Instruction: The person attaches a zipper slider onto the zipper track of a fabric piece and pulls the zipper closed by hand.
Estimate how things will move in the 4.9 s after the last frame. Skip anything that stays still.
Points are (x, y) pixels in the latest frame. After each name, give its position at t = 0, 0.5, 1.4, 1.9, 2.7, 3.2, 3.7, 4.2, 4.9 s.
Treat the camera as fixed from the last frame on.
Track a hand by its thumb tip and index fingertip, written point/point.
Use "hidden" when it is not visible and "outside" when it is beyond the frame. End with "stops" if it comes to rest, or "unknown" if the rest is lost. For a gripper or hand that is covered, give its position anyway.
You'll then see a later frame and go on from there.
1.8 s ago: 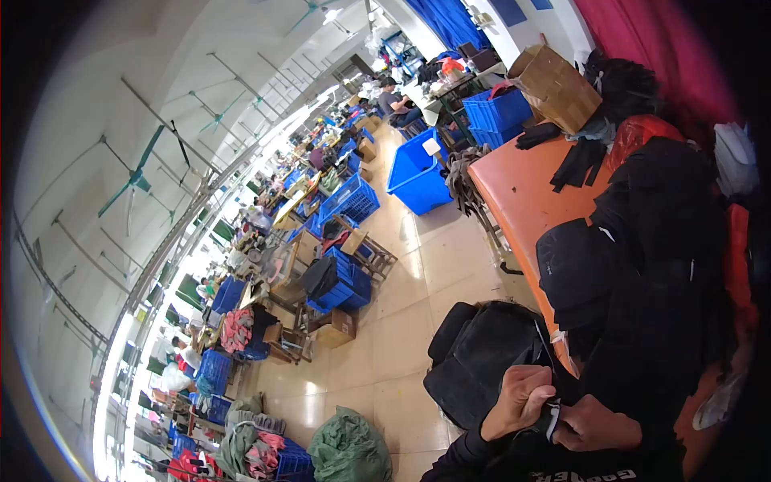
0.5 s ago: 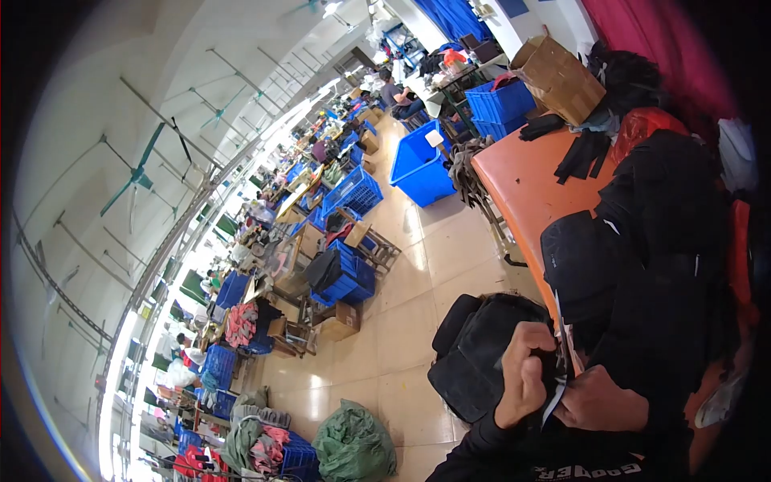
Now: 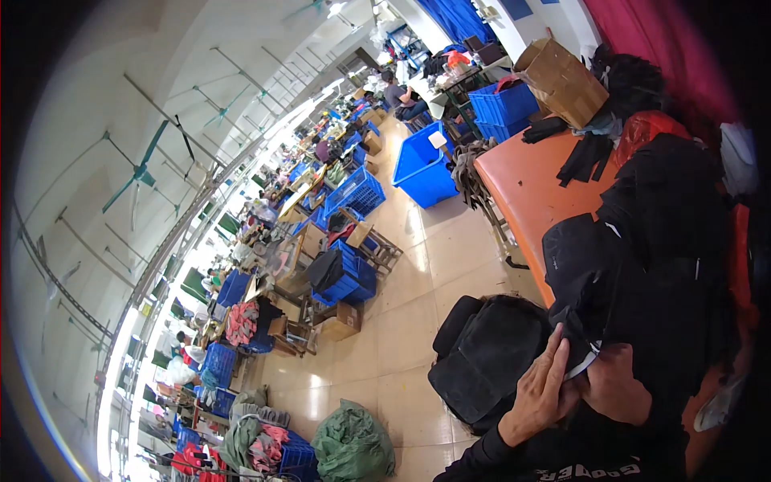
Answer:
black zippered fabric piece with white edge: (581, 331) (579, 331) (568, 339) (566, 339) (568, 342) (575, 344) (579, 349) (579, 348) (575, 334)
left hand: (574, 376)/(563, 334) (567, 349)/(566, 312) (558, 358)/(554, 325) (564, 362)/(558, 339) (570, 364)/(565, 345) (571, 367)/(572, 342) (569, 373)/(569, 344) (570, 376)/(568, 345) (577, 377)/(571, 344)
right hand: (569, 375)/(576, 367) (583, 353)/(587, 352) (573, 355)/(581, 356) (577, 362)/(587, 362) (582, 371)/(593, 369) (587, 373)/(598, 374) (597, 375)/(603, 381) (598, 376)/(603, 382) (586, 356)/(598, 360)

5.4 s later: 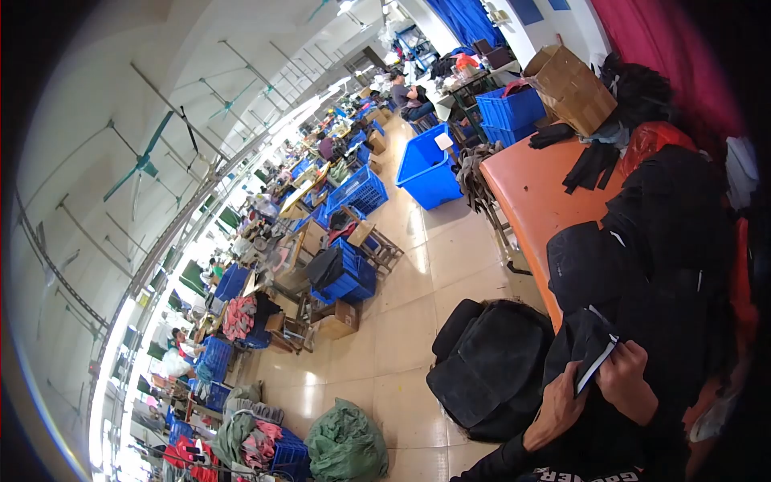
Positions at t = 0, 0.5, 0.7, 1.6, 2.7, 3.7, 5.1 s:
black zippered fabric piece with white edge: (581, 347) (583, 351) (585, 354) (601, 361) (578, 343) (584, 353) (593, 355)
left hand: (585, 386)/(581, 361) (587, 392)/(583, 369) (586, 396)/(583, 374) (596, 411)/(602, 380) (578, 368)/(578, 333) (576, 370)/(583, 338) (585, 359)/(584, 346)
right hand: (598, 361)/(605, 365) (601, 375)/(611, 371) (605, 377)/(611, 376) (633, 379)/(633, 378) (591, 367)/(597, 369) (589, 378)/(595, 378) (589, 367)/(599, 362)

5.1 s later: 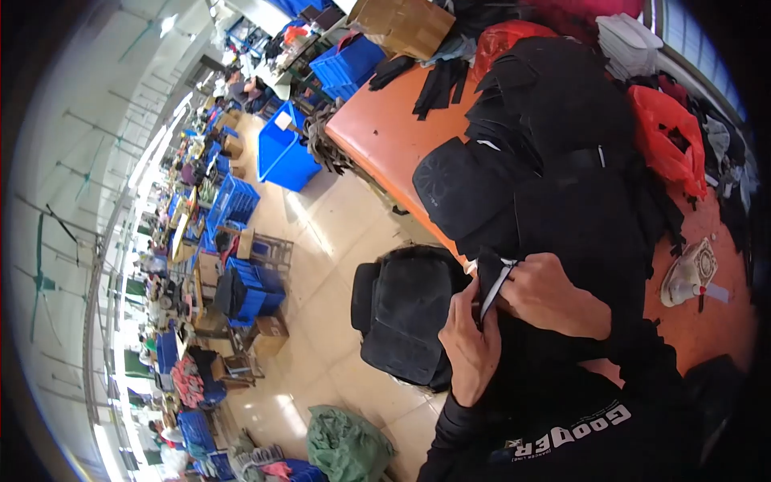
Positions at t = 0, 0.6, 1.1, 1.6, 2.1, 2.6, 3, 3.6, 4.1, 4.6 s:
black zippered fabric piece with white edge: (494, 287) (476, 286) (476, 269) (483, 267) (479, 277) (448, 266) (445, 269) (450, 279) (465, 281) (466, 278)
left hand: (485, 297)/(477, 283) (463, 292)/(465, 290) (467, 286)/(469, 287) (477, 283)/(485, 283) (477, 282)/(485, 276) (467, 300)/(455, 283) (473, 301)/(438, 281) (469, 301)/(459, 275) unknown
right hand: (498, 300)/(507, 290) (490, 297)/(494, 284) (497, 298)/(498, 282) (507, 295)/(508, 273) (501, 291)/(496, 270) (490, 277)/(494, 274) (488, 295)/(496, 290) (484, 310)/(497, 303) (496, 316)/(510, 311) (517, 310)/(531, 308)

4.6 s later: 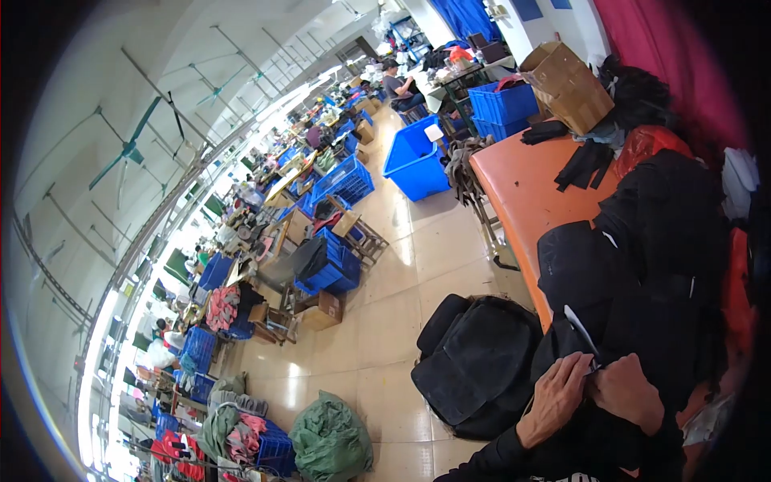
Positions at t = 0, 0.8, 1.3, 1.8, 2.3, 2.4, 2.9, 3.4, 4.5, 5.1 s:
black zippered fabric piece with white edge: (569, 345) (589, 348) (597, 359) (609, 368) (621, 373) (620, 372) (609, 364) (611, 367) (612, 366) (617, 391)
left hand: (580, 376)/(589, 352) (576, 392)/(579, 362) (574, 413)/(585, 380) (588, 418)/(602, 382) (613, 363)/(613, 357) (613, 363)/(612, 364) (601, 344)/(605, 357) (605, 345)/(613, 357) (589, 412)/(608, 381) (584, 441)/(611, 404)
right hand: (591, 387)/(601, 389) (602, 387)/(611, 372) (601, 407)/(622, 374) (605, 400)/(618, 379) (621, 389)/(632, 358) (625, 384)/(633, 358) (622, 367)/(615, 364) (639, 369)/(626, 379) (626, 405)/(634, 389) (610, 435)/(657, 408)

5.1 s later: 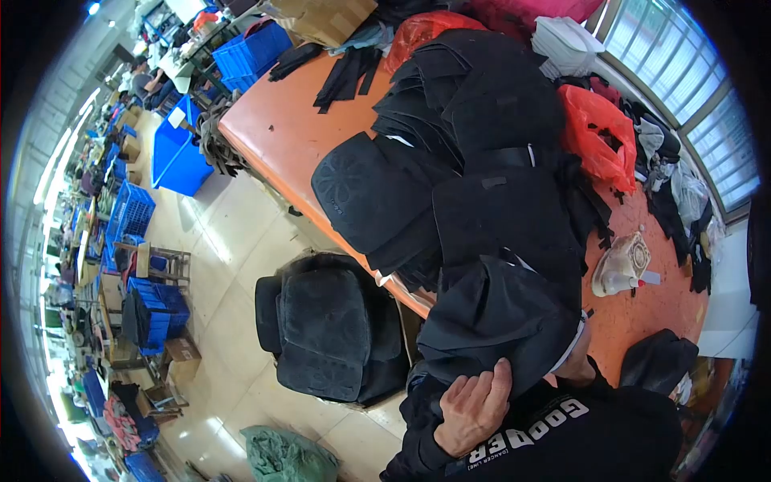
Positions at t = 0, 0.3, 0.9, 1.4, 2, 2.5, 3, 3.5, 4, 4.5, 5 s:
black zippered fabric piece with white edge: (500, 323) (501, 325) (480, 317) (475, 326) (479, 325) (458, 320) (470, 325) (467, 328) (431, 283) (460, 307) (463, 321)
left hand: (496, 397)/(504, 356) (495, 402)/(505, 363) (490, 359)/(482, 341) (474, 327)/(471, 326) (470, 311)/(474, 319) (470, 305)/(467, 319) (454, 306)/(475, 328) (448, 304)/(475, 307) (472, 339)/(456, 295) (448, 309)/(440, 288) (445, 296)/(448, 288)
right hand: (522, 360)/(568, 317) (525, 361)/(571, 324) (534, 343)/(523, 299) (505, 326)/(481, 312) (509, 308)/(487, 304) (496, 302)/(478, 304) (488, 317)/(471, 314) (487, 310)/(469, 320) (453, 292)/(456, 277) (476, 296)/(488, 280) (471, 311)/(475, 296)

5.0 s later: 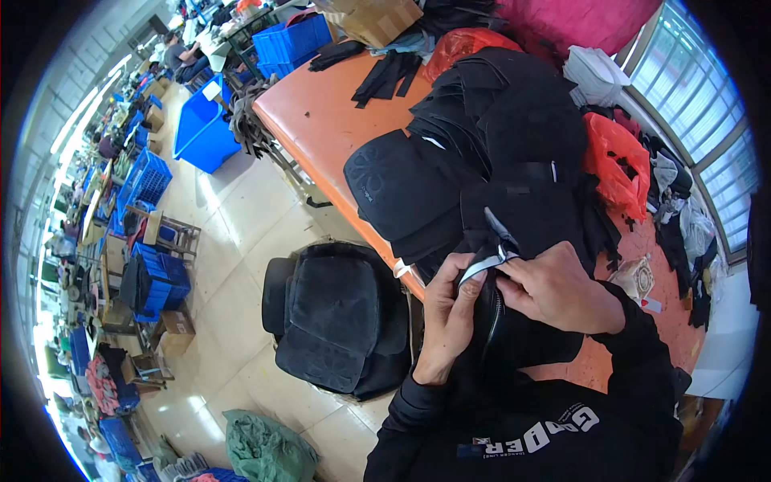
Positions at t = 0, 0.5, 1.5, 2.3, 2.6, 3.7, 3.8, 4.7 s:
black zippered fabric piece with white edge: (494, 295) (487, 305) (507, 317) (484, 332) (442, 342) (424, 475) outside (391, 468)
left hand: (481, 270)/(483, 264) (451, 272)/(467, 261) (498, 288)/(494, 276) (473, 311)/(478, 305) (452, 330)/(461, 317) (394, 449)/(410, 432) (389, 456)/(408, 443) (382, 461)/(399, 439)
right hand: (502, 287)/(506, 273) (508, 266)/(505, 253) (511, 280)/(514, 264) (498, 290)/(498, 285) (458, 289)/(454, 288) (450, 457)/(431, 448) (435, 472)/(409, 461) (411, 471)/(380, 462)

